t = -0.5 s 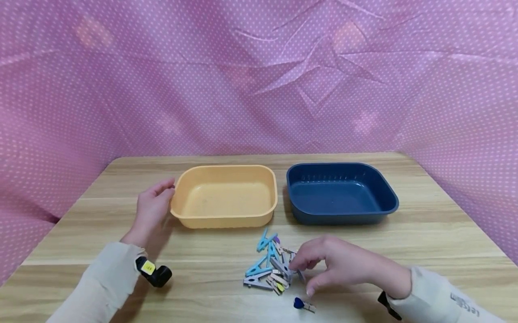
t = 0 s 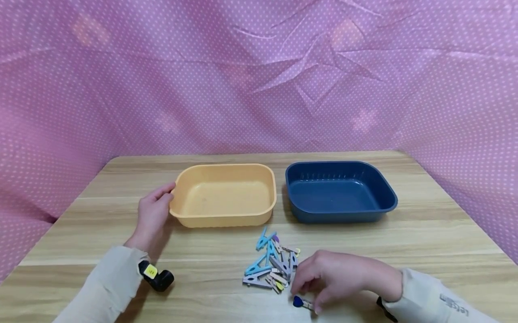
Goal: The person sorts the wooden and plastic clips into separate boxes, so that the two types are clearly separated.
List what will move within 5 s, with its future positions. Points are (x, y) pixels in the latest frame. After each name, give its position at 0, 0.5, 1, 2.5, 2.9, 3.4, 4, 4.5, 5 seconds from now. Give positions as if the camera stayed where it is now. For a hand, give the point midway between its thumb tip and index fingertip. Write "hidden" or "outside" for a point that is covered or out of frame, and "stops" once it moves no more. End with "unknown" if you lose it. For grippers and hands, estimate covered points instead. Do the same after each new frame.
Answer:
wooden clip with blue heart: (303, 303) (302, 304) (303, 304) (296, 294) (292, 284) (283, 268) (277, 225) (273, 199) (266, 180)
right hand: (298, 304) (296, 305) (295, 307) (292, 296) (288, 285) (280, 268) (275, 228) (269, 203) (261, 183)

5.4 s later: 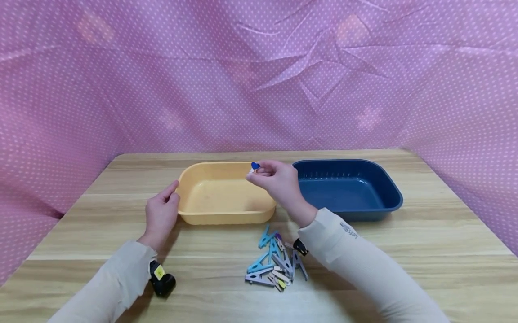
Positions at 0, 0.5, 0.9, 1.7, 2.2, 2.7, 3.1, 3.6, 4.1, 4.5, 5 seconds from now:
wooden clip with blue heart: (253, 169) (249, 175) (247, 189) stops
right hand: (249, 171) (247, 162) (252, 162) (253, 174) (258, 190) (266, 211) (280, 224) (287, 238) (288, 244) stops

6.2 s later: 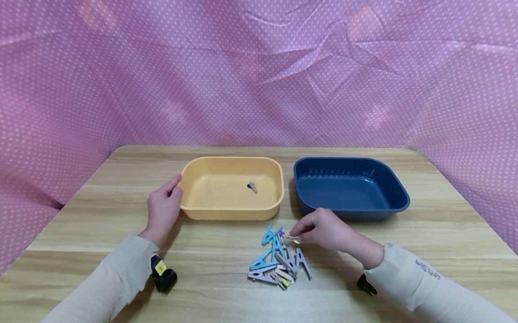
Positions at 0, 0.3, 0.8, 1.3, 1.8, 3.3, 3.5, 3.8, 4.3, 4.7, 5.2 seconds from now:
wooden clip with yellow heart: (292, 239) (291, 235) (288, 230) (291, 224) (284, 213) (278, 184) (277, 182) (269, 175) (253, 196) stops
right hand: (291, 237) (292, 234) (291, 230) (290, 223) (286, 214) (276, 185) (274, 181) (269, 177) (270, 170) (272, 173) (275, 178)

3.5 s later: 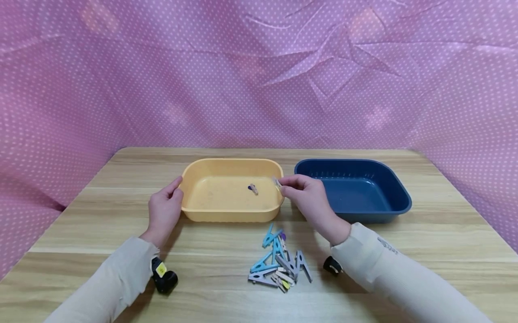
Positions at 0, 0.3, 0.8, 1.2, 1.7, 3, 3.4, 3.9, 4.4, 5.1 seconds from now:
wooden clip with yellow heart: (278, 185) (270, 178) (254, 198) stops
right hand: (276, 184) (270, 180) (271, 173) (273, 176) (276, 180) (274, 224) (274, 235) (276, 242) stops

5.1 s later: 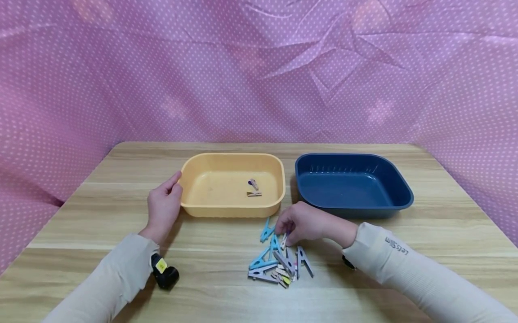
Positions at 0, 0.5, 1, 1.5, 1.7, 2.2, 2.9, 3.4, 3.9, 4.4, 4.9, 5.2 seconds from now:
wooden clip with purple heart: (284, 239) (282, 240) (278, 236) (276, 229) (275, 228) (276, 222) (276, 215) (277, 202) (276, 194) (273, 181) (270, 170) (268, 169)
right hand: (278, 239) (278, 239) (275, 235) (273, 230) (273, 228) (273, 223) (274, 216) (275, 202) (273, 192) (270, 180) (268, 171) (268, 169)

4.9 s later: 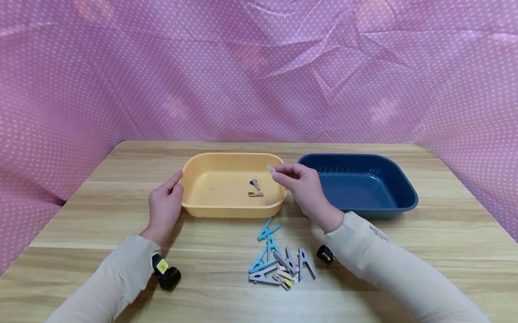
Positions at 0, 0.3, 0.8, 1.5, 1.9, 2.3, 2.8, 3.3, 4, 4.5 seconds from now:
wooden clip with purple heart: (272, 170) (269, 169) (265, 188) stops
right hand: (270, 171) (270, 169) (271, 168) (273, 167) (272, 170) (271, 180) (272, 200) (275, 223) (279, 266) (276, 282)

